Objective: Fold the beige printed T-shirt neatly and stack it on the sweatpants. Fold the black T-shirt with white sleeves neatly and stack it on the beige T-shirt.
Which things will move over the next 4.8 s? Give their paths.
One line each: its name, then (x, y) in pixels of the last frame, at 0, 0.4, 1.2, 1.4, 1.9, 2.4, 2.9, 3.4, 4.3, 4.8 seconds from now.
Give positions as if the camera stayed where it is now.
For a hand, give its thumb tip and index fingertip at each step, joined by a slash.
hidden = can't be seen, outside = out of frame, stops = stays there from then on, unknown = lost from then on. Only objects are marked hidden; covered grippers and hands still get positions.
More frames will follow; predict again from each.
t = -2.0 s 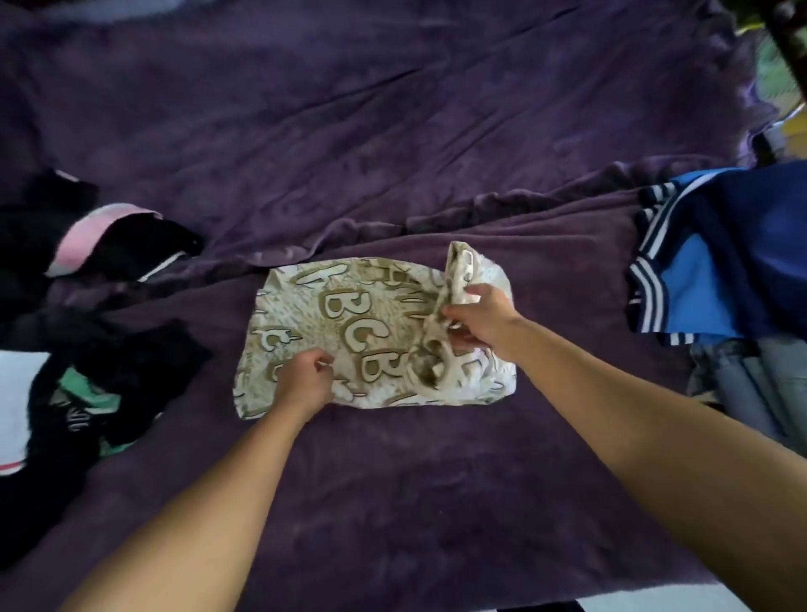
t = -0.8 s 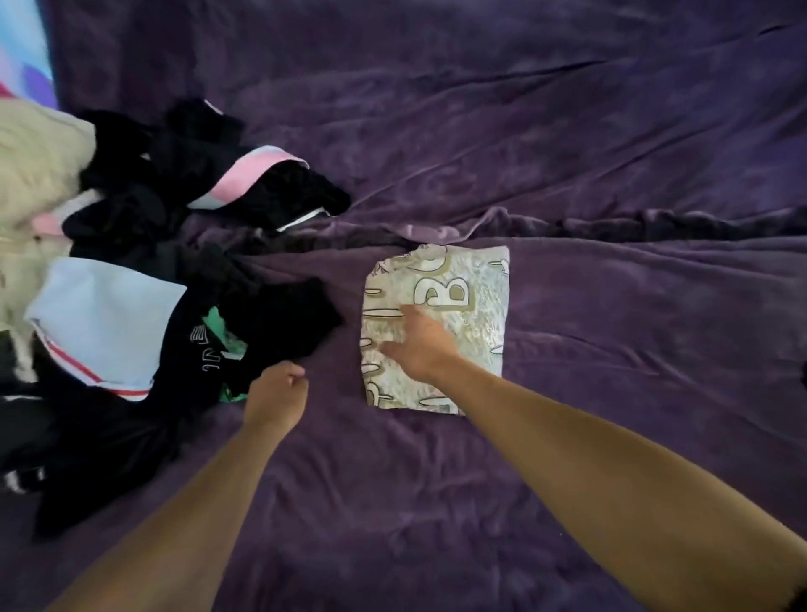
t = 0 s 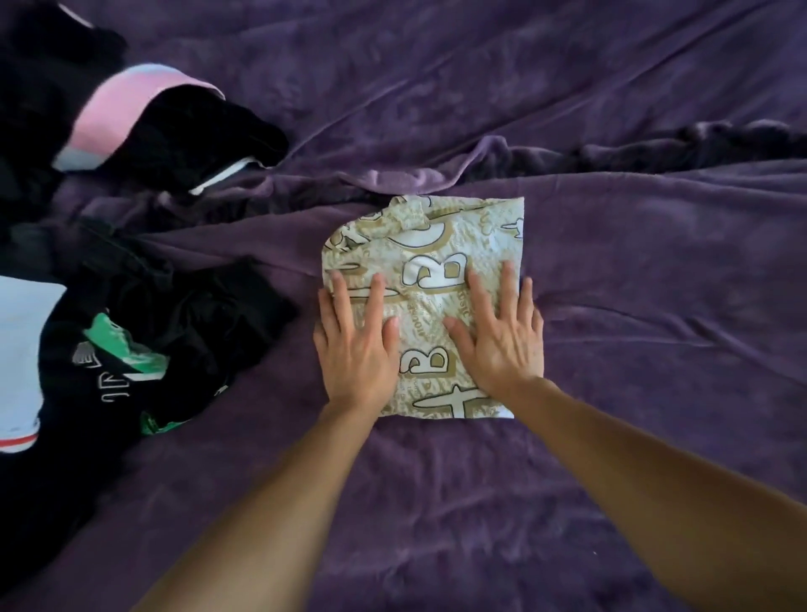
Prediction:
beige printed T-shirt: (425, 308) (443, 356) outside hidden outside outside outside stops
left hand: (393, 320)/(373, 278) (403, 359)/(392, 309) outside unknown
right hand: (451, 314)/(474, 268) (476, 357)/(492, 318) outside unknown

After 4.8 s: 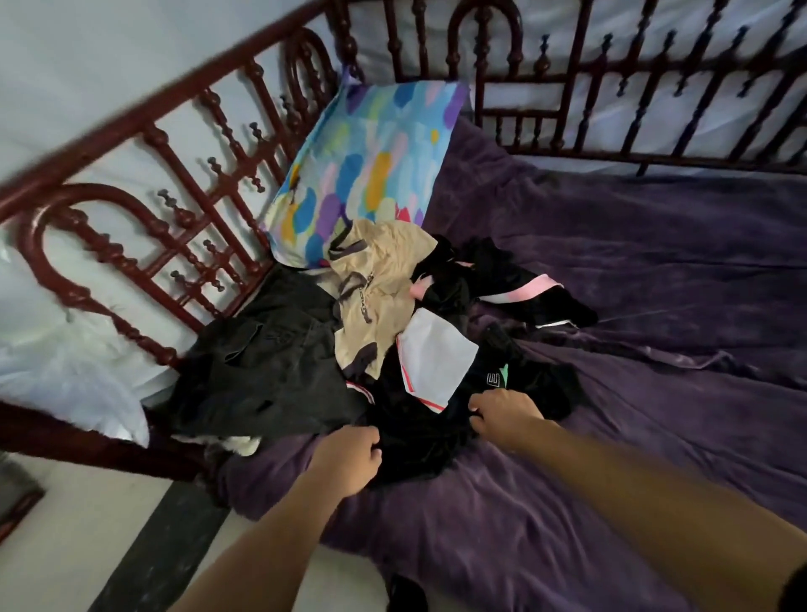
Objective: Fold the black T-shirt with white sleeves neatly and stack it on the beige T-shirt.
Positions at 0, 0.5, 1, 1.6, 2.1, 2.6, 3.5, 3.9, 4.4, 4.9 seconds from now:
black T-shirt with white sleeves: (431, 372) (431, 372) (416, 389) (369, 273) (317, 303) (354, 384) (405, 371) (419, 294) (468, 386) (598, 479)
left hand: (378, 446)/(374, 443) (388, 365)/(412, 357) (398, 362)/(400, 362) (304, 188)/(307, 213) (147, 98)/(152, 131) (286, 359)/(330, 327) (341, 197)/(313, 179) outside (459, 55)/(480, 51) (758, 235)/(763, 238)
right hand: (472, 412)/(473, 406) (428, 406)/(433, 382) (437, 393)/(439, 407) (393, 395)/(443, 354) (356, 315)/(348, 328) (322, 287)/(294, 271) (522, 485)/(566, 506) (520, 278)/(607, 255) (664, 583)/outside outside

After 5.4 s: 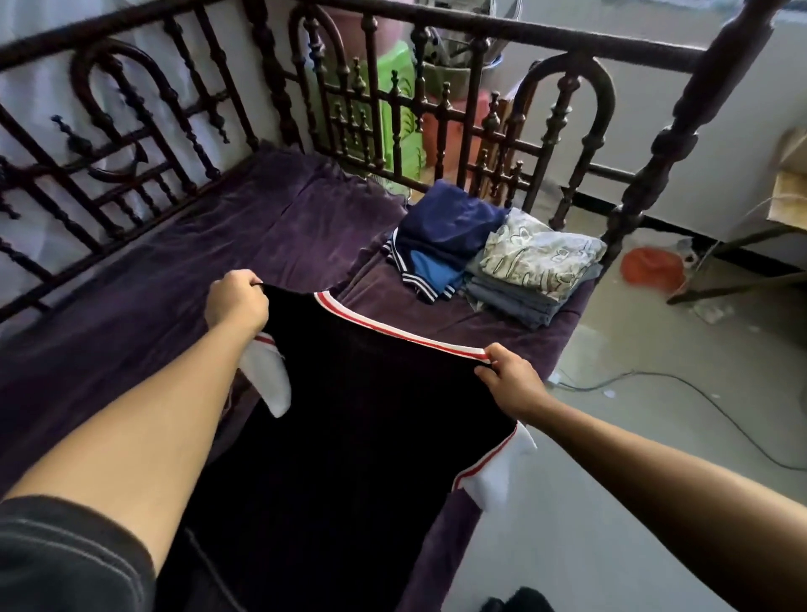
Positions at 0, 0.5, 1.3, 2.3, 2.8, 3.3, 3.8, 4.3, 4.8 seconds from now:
black T-shirt with white sleeves: (340, 448) (402, 396) (379, 409) (363, 403) (377, 391) (371, 385) (377, 372) (369, 395) (351, 410)
left hand: (251, 285)/(264, 283) (344, 265)/(348, 267) (418, 513)/(407, 506) (303, 398)/(295, 395) (345, 331)/(343, 332) (336, 330)/(335, 336) (325, 297)/(321, 299) (330, 326)/(326, 319) (379, 367)/(380, 350)
right hand: (475, 365)/(484, 367) (487, 312)/(487, 310) (510, 418)/(489, 417) (355, 291)/(350, 292) (399, 306)/(403, 285) (411, 300)/(418, 289) (411, 292)/(416, 291) (360, 294)/(353, 286) (399, 297)/(414, 283)

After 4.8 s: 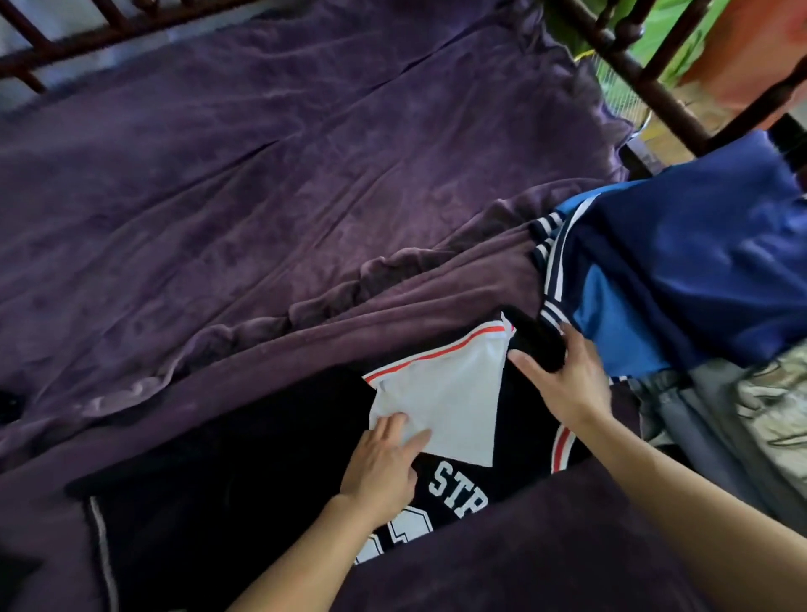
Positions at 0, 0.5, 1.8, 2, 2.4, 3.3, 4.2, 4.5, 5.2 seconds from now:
black T-shirt with white sleeves: (347, 461) (314, 486) (249, 509) (186, 532) (187, 548) (210, 585) outside outside (740, 251)
left hand: (410, 459)/(430, 423) (271, 533)/(284, 506) outside/(182, 604) outside outside (122, 524)/(111, 521) outside outside (732, 236)/(705, 197)
right hand: (516, 353)/(558, 330) (425, 404)/(445, 405) (255, 503)/(288, 439) (117, 595)/(135, 509) (204, 567)/(205, 514) (226, 583)/(238, 520) outside outside outside/(803, 240)

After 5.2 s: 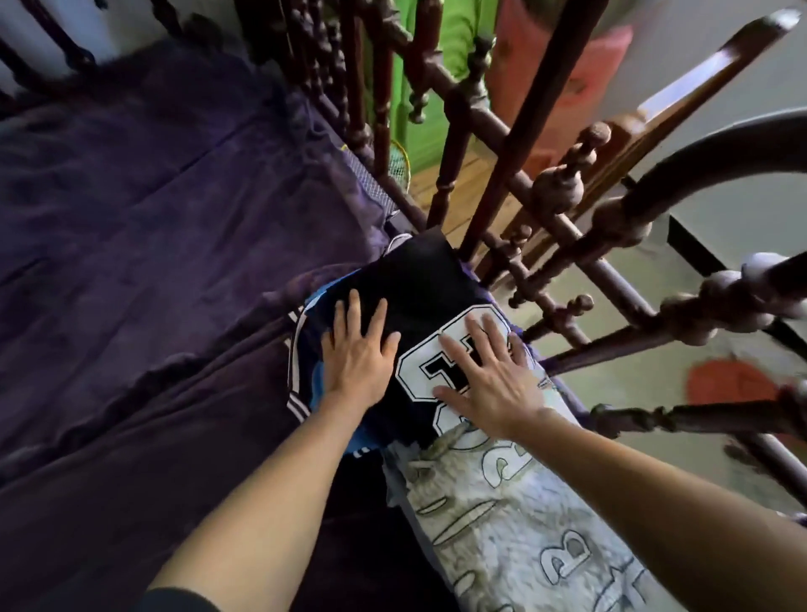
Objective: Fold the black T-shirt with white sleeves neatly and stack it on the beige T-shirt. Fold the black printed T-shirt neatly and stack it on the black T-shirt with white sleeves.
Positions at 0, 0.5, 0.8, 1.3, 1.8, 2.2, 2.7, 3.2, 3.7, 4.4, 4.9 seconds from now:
black T-shirt with white sleeves: (422, 334) (414, 338) (414, 313) stops
left hand: (395, 333)/(379, 298) (376, 345)/(368, 308) (307, 517)/(305, 507) unknown
right hand: (435, 384)/(442, 331) (433, 398)/(440, 350) (414, 453)/(418, 429) outside unknown

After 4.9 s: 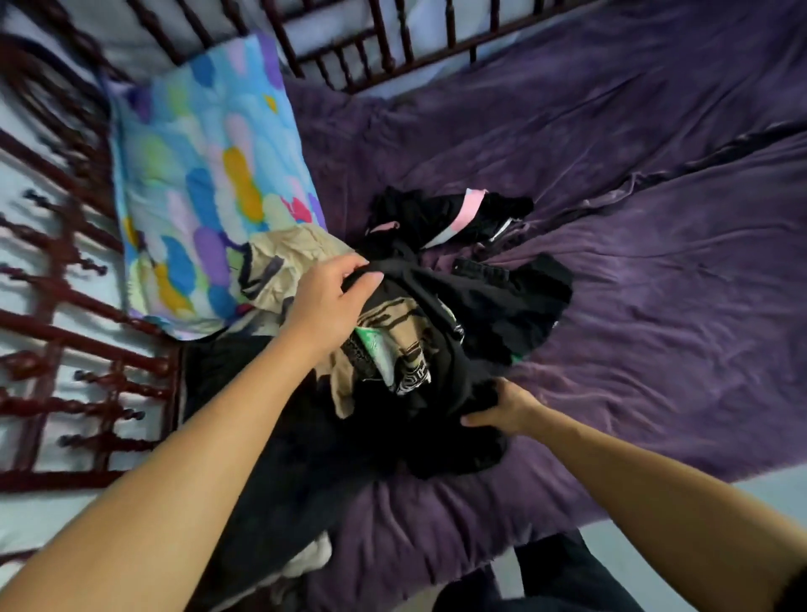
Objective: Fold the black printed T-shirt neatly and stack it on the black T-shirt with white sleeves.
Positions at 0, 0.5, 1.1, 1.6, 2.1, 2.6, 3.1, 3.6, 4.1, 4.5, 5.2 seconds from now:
black shirt with green and white print: (422, 353) (340, 331) (556, 364) (546, 391) (388, 392) (428, 352) (574, 323) (771, 335) (795, 280) outside outside
left hand: (378, 272)/(377, 283) (121, 224)/(124, 245) (452, 326)/(450, 307) outside unknown
right hand: (463, 427)/(468, 398) (495, 247)/(490, 260) (583, 163)/(559, 220) (635, 295)/(651, 98) (412, 247)/(438, 197) outside unknown

